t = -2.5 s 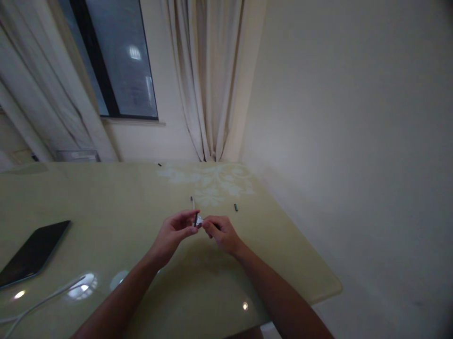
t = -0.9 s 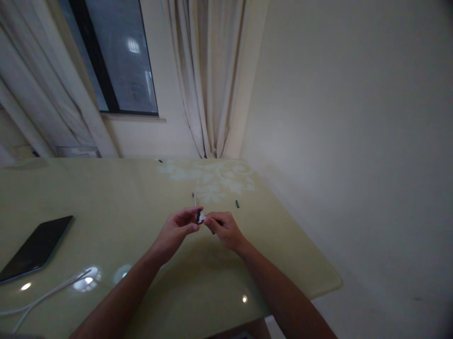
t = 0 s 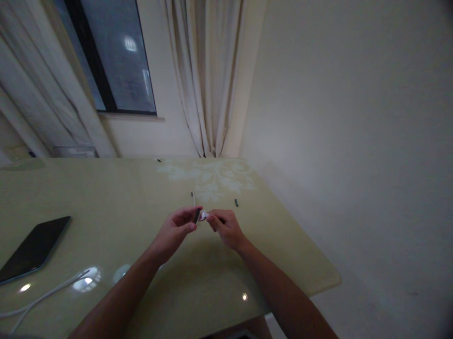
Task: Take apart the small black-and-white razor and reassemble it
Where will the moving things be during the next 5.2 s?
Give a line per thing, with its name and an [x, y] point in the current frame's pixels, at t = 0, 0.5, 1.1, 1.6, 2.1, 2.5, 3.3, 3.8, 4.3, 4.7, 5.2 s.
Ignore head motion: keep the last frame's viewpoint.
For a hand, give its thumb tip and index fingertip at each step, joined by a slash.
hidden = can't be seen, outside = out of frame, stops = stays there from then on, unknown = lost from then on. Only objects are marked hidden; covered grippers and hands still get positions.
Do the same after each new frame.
black-and-white razor handle: [207, 217] [207, 217] [214, 215] [212, 225] [213, 215] [210, 216] [211, 217] [211, 218] [209, 214] [211, 212] [246, 193]
black razor cartridge: [197, 217] [196, 217] [204, 214] [201, 221] [198, 215] [195, 215] [194, 216] [196, 218] [196, 212] [197, 211] [238, 186]
left hand: [199, 225]/[200, 209] [196, 224]/[199, 211] [206, 228]/[203, 206] [203, 221]/[206, 221] [200, 224]/[200, 208] [200, 225]/[199, 207] [200, 224]/[198, 207] [201, 226]/[200, 209] [200, 220]/[199, 205] [199, 217]/[199, 207] [200, 218]/[191, 220]
right hand: [207, 216]/[205, 227] [205, 218]/[204, 227] [202, 220]/[204, 222] [205, 226]/[200, 219] [209, 217]/[208, 218] [205, 220]/[205, 219] [205, 220]/[204, 221] [206, 220]/[205, 222] [203, 216]/[205, 220] [205, 214]/[205, 217] [240, 191]/[237, 194]

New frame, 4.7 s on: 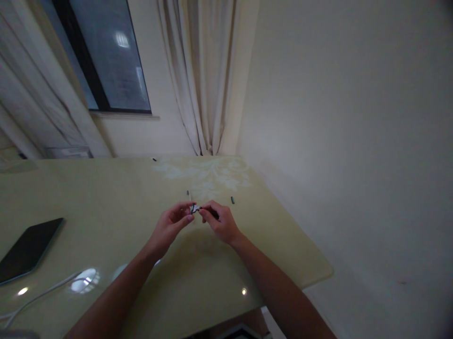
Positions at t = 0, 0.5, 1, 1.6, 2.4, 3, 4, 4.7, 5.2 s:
black-and-white razor handle: [206, 210] [241, 190] [243, 194] [244, 203] stops
green-and-black razor cartridge: [232, 200] [232, 200] [232, 200] [229, 199] [198, 218] [204, 221] [189, 211] stops
white toothbrush with dark bristles: [190, 198] [190, 198] [194, 201] [199, 203] [207, 206] [209, 207] [202, 215] stops
black razor cartridge: [192, 209] [234, 183] [236, 187] [239, 192] stops
left hand: [194, 216]/[194, 205] [196, 216]/[188, 219] [187, 214]/[183, 223] [231, 201]/[228, 198] [202, 222]/[199, 212] [203, 225]/[203, 220] [193, 215]/[190, 204] stops
right hand: [200, 212]/[200, 215] [236, 189]/[233, 191] [239, 189]/[239, 194] unknown

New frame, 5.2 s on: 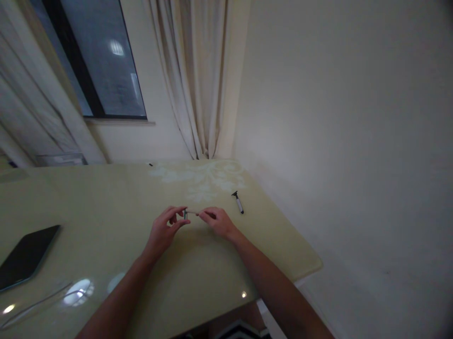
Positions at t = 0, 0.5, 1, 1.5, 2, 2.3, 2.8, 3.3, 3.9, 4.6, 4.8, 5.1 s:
white toothbrush with dark bristles: [200, 214] [201, 210] [201, 211] [200, 215] [199, 216] [199, 214] [200, 214] [200, 213] [200, 217] [200, 214] [204, 208] [212, 199]
right hand: [198, 215]/[199, 223] [200, 212]/[202, 219] [199, 213]/[200, 219] [199, 214]/[199, 219] [198, 214]/[199, 218] [199, 214]/[199, 219] [199, 215]/[200, 221] [200, 214]/[202, 222] [198, 218]/[198, 224] [200, 214]/[197, 218] [202, 210]/[201, 214] [212, 201]/[210, 205]

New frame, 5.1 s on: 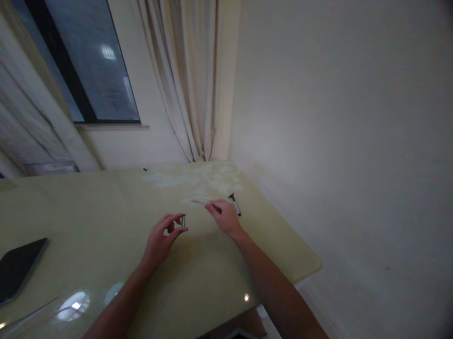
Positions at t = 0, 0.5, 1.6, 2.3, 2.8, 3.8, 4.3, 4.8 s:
black-and-white razor handle: [236, 206] [236, 206] [236, 206] [234, 203] [228, 201] [181, 208] [177, 215] [177, 215]
green-and-black razor cartridge: [183, 221] [223, 209] [224, 209] [164, 220] [165, 217] [162, 218] [154, 219] [152, 220]
white toothbrush with dark bristles: [206, 204] [246, 196] [246, 195] [244, 205] [244, 205] [244, 205] [240, 196] [187, 205]
black razor cartridge: [231, 196] [231, 196] [231, 196] [230, 196] [222, 193] [178, 204] stops
left hand: [186, 225]/[184, 216] [225, 213]/[221, 209] [222, 212]/[220, 208] [165, 221]/[165, 217] [165, 220]/[167, 216] [161, 221]/[162, 216] [152, 222]/[155, 217] [178, 221]/[169, 230]
right hand: [208, 205]/[207, 209] [244, 200]/[241, 203] [241, 197]/[240, 198] [236, 205]/[234, 201] [230, 205]/[226, 199] [179, 214]/[177, 210] [237, 197]/[236, 192] [192, 211]/[190, 205]

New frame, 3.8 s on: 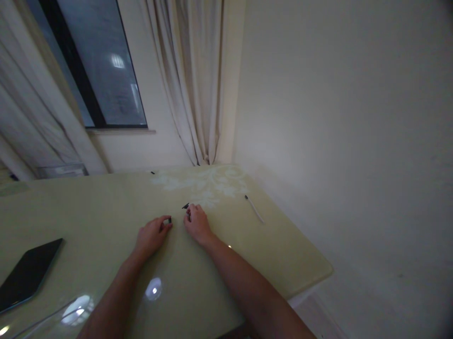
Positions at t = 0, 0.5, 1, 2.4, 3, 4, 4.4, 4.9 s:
black-and-white razor handle: [188, 211] [185, 217] [185, 217] [176, 214] [201, 227] [245, 202] [236, 199] [233, 207]
green-and-black razor cartridge: [170, 220] [162, 221] stops
white toothbrush with dark bristles: [255, 209] [248, 199] [196, 208] [193, 217] stops
black razor cartridge: [185, 206] [183, 207] [183, 207] [176, 199] [190, 221] [230, 209] [228, 212] hidden
left hand: [169, 223]/[170, 219] [160, 224]/[162, 219] [186, 223]/[177, 232] [180, 224]/[174, 231] [192, 225]/[191, 217] [228, 216]/[224, 208] [189, 218]/[187, 214] [161, 226]/[159, 221]
right hand: [187, 217]/[185, 213] [243, 200]/[242, 196] [199, 214]/[197, 208] [200, 210]/[197, 217] [199, 218]/[195, 233] [252, 187]/[241, 197] [234, 192]/[230, 200] [230, 210]/[230, 211]

